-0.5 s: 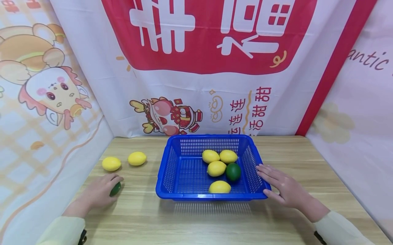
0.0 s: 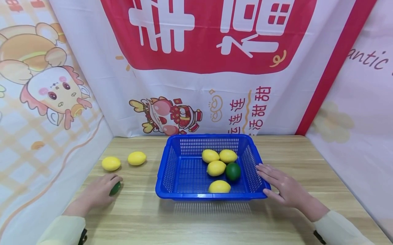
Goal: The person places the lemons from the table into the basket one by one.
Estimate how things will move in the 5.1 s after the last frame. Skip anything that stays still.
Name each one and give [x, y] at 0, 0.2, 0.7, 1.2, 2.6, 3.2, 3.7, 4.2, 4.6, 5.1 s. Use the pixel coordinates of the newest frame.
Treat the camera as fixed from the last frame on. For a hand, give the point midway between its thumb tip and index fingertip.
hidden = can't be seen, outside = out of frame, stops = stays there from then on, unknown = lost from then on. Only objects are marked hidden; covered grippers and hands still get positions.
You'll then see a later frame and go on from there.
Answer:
dark green lemon: [113, 187] [113, 187] [113, 186] [113, 185] [119, 167] [128, 162] [134, 157] [143, 153] [152, 149] [162, 146]
left hand: [117, 187] [117, 187] [116, 187] [117, 185] [120, 167] [129, 162] [137, 157] [146, 154] [155, 151] [167, 150]

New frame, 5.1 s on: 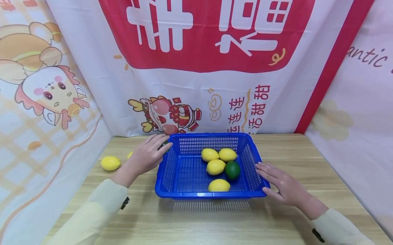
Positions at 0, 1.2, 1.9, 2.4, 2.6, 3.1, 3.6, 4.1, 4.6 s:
dark green lemon: [161, 146] [183, 151] [185, 157] [186, 160] [186, 160] [190, 161] [181, 179] stops
left hand: [166, 149] [186, 154] [189, 159] [188, 161] [188, 162] [188, 162] [186, 161] [179, 158] [168, 155]

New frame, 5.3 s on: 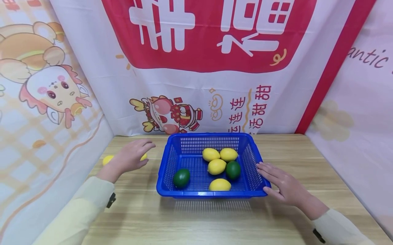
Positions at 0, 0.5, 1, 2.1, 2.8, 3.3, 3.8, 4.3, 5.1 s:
yellow lemon: [139, 157] [139, 157] [139, 157] [139, 157] [139, 157] [139, 157] [139, 157] [138, 154] [138, 149]
left hand: [151, 153] [145, 153] [142, 153] [140, 155] [141, 156] [142, 156] [142, 156] [141, 154] [140, 148]

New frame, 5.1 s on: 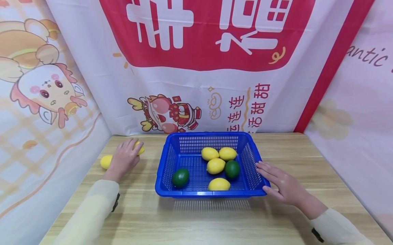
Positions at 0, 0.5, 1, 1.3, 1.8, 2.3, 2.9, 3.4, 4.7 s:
yellow lemon: [136, 148] [137, 148] [139, 145] [144, 143] [150, 142] [158, 140] [171, 141] [181, 146] [187, 154]
left hand: [138, 148] [139, 148] [141, 145] [146, 143] [153, 143] [160, 142] [174, 144] [183, 148] [189, 156]

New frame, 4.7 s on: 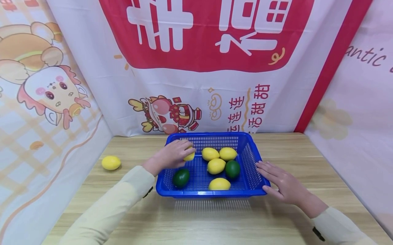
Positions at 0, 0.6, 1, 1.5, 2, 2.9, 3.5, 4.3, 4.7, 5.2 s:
yellow lemon: [187, 154] [187, 157] [193, 168] stops
left hand: [190, 156] [190, 160] [188, 159] [187, 159] [184, 158] [166, 150] [151, 150] [127, 154] [120, 157] [116, 160]

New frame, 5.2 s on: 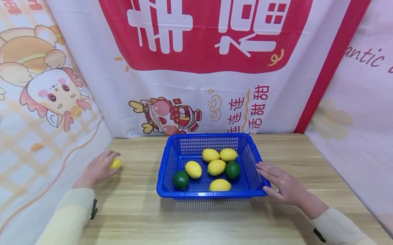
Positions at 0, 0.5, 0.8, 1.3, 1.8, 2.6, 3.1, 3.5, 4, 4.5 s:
yellow lemon: [113, 164] [113, 164] [113, 164] [114, 164] [114, 163] [115, 162] [119, 154] [124, 149] [132, 145] [142, 142]
left hand: [117, 161] [115, 164] [116, 164] [118, 162] [117, 162] [116, 161] [118, 154] [123, 150] [131, 146] [141, 144]

